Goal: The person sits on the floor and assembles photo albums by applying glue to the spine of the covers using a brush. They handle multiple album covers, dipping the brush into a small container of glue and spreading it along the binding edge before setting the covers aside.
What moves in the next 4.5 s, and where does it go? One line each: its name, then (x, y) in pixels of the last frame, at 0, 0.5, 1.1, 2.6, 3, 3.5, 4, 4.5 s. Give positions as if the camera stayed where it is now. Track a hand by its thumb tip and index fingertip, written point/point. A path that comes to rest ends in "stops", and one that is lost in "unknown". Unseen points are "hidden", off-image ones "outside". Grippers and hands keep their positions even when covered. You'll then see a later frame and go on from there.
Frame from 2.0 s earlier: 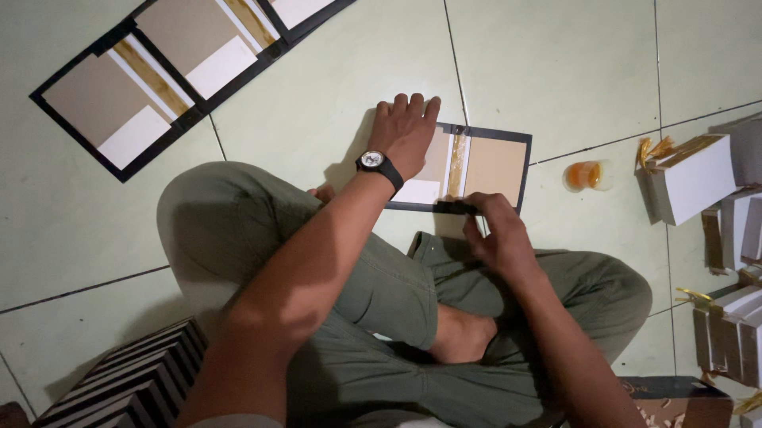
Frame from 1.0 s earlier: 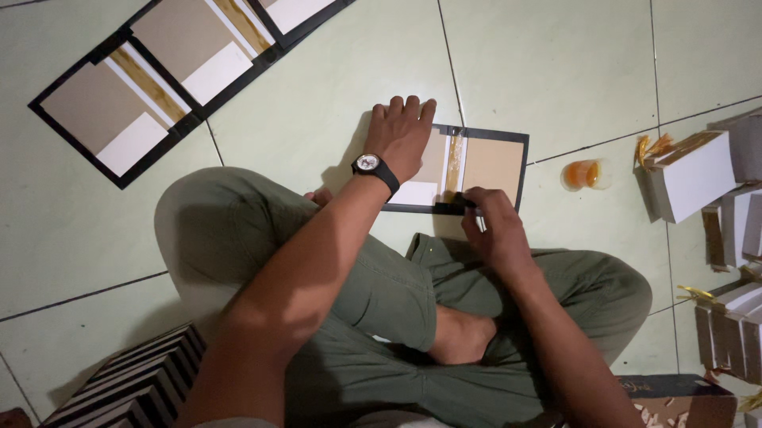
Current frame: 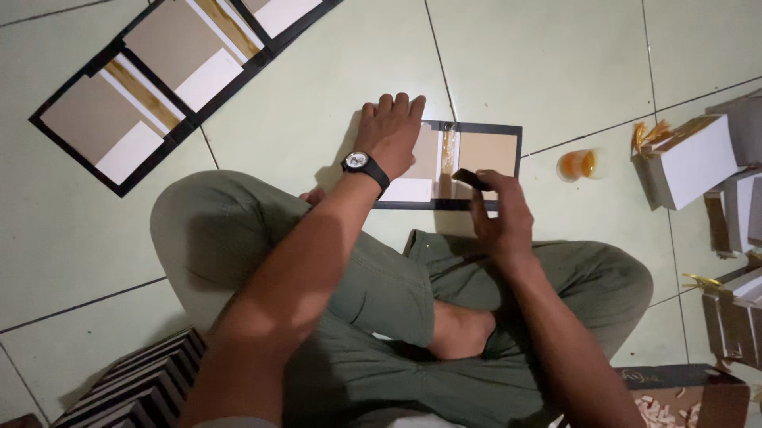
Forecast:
black glue spreader: (472, 181) (541, 168) (577, 162) (550, 165) (542, 166) (552, 137) (452, 126) (569, 193)
black-edged album cover: (448, 165) (453, 169) (439, 174) outside outside outside stops
left hand: (405, 157)/(418, 103) (408, 193)/(421, 108) (391, 205)/(392, 130) outside outside outside (580, 316)/(599, 306) (558, 311)/(554, 277)
right hand: (478, 192)/(481, 175) (554, 180)/(557, 170) (588, 176)/(589, 169) (563, 174)/(560, 167) (556, 175)/(547, 168) (561, 149)/(544, 149) (460, 146)/(451, 130) (563, 210)/(557, 207)

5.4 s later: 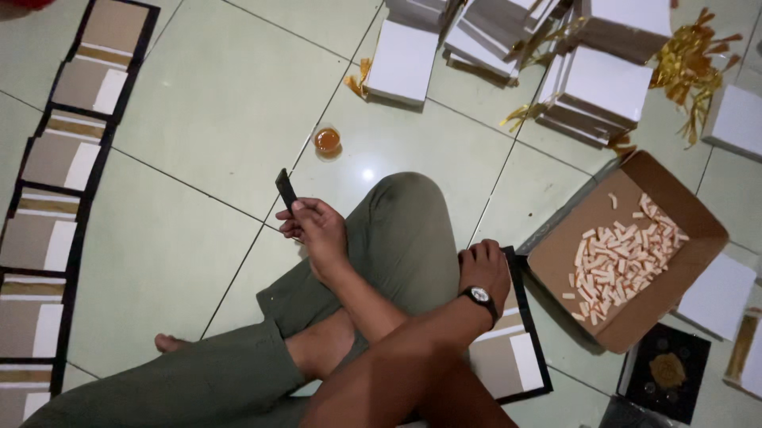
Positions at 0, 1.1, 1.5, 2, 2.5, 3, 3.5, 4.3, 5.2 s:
black glue spreader: (288, 194) (288, 193) (307, 179) (334, 98) (249, 149) (269, 130) (279, 137) (268, 150) (326, 102)
stack of black-edged album covers: (505, 327) (521, 345) (596, 384) (14, 337) (165, 269) (177, 224) (213, 213) (228, 224) (183, 234)
left hand: (495, 287)/(492, 253) (522, 338)/(528, 300) (541, 346)/(562, 303) (104, 290)/(95, 241) (148, 257)/(145, 227) (165, 263)/(102, 242) (206, 255)/(170, 244) (191, 276)/(172, 266) (162, 234)/(159, 199)
right hand: (296, 204)/(294, 203) (294, 204)/(293, 205) (311, 193)/(307, 191) (340, 117)/(332, 121) (249, 174)/(253, 167) (257, 154)/(273, 141) (273, 163)/(280, 150) (264, 174)/(265, 164) (334, 116)/(332, 109)

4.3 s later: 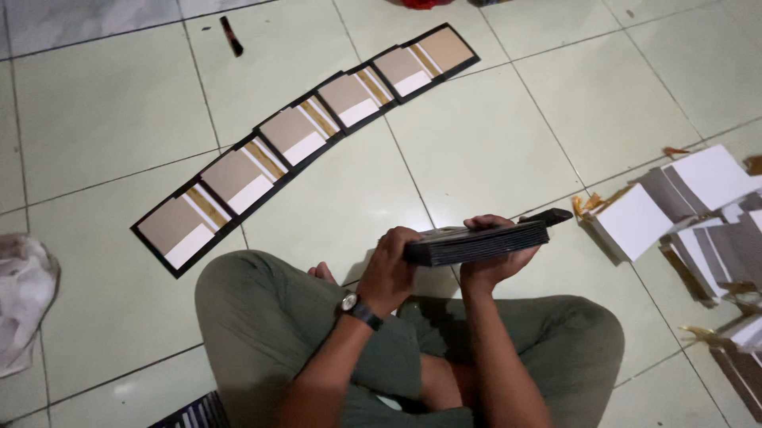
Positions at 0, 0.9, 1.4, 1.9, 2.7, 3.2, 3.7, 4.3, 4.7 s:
black glue spreader: (544, 219) (588, 214) (593, 224) (564, 232) (565, 225) (578, 229) (564, 232) (569, 236) (605, 226)
stack of black-edged album covers: (474, 244) (395, 213) (401, 230) (407, 234) stops
left hand: (414, 254)/(418, 240) (395, 204)/(404, 178) (395, 210)/(397, 198) (406, 262)/(398, 186) (408, 278)/(404, 199) (405, 267)/(396, 194) (384, 255)/(356, 200) (378, 251)/(352, 211) (379, 252)/(352, 212)
right hand: (529, 232)/(523, 223) (589, 228)/(587, 222) (598, 234)/(598, 229) (570, 231)/(571, 228) (585, 220)/(583, 224) (595, 232)/(596, 227) (571, 242)/(578, 230) (572, 246)/(583, 232) (607, 235)/(623, 225)

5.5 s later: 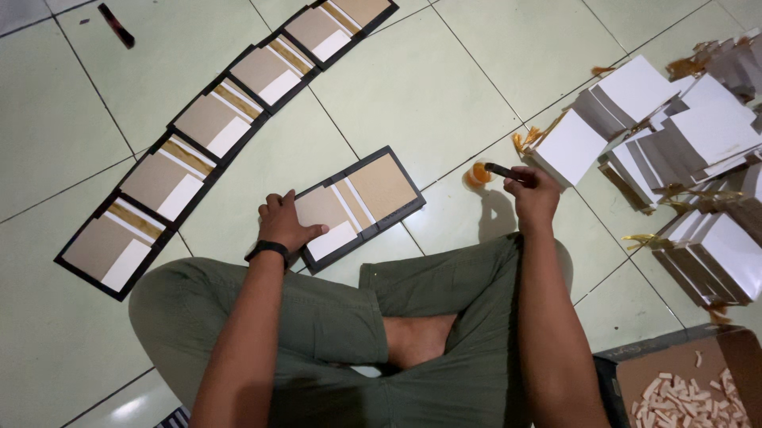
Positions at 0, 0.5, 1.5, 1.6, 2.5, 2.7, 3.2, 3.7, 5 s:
black glue spreader: (505, 172) (508, 170) (347, 183) (343, 183) (341, 181) (342, 184) (347, 192) (356, 200) (367, 225)
left hand: (325, 229)/(290, 193) (321, 215)/(296, 186) (326, 196)/(325, 186) (325, 194)/(324, 187) (318, 193)/(321, 187) stops
right hand: (504, 181)/(516, 169) (520, 171)/(522, 169) (351, 189)/(350, 176) (348, 190)/(345, 178) (347, 190)/(343, 180) (345, 191)/(342, 181) (350, 200)/(350, 191) (356, 209)/(357, 201) (370, 235)/(371, 229)

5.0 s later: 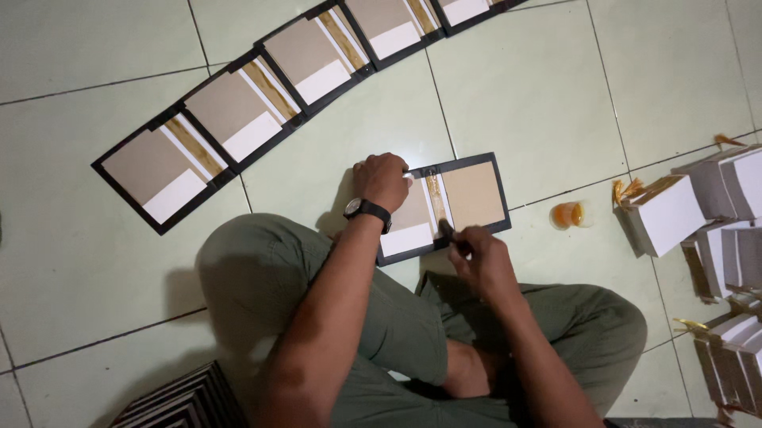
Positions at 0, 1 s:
black glue spreader: (452, 234) (447, 209)
right hand: (453, 247)/(455, 240) (446, 217)/(451, 208)

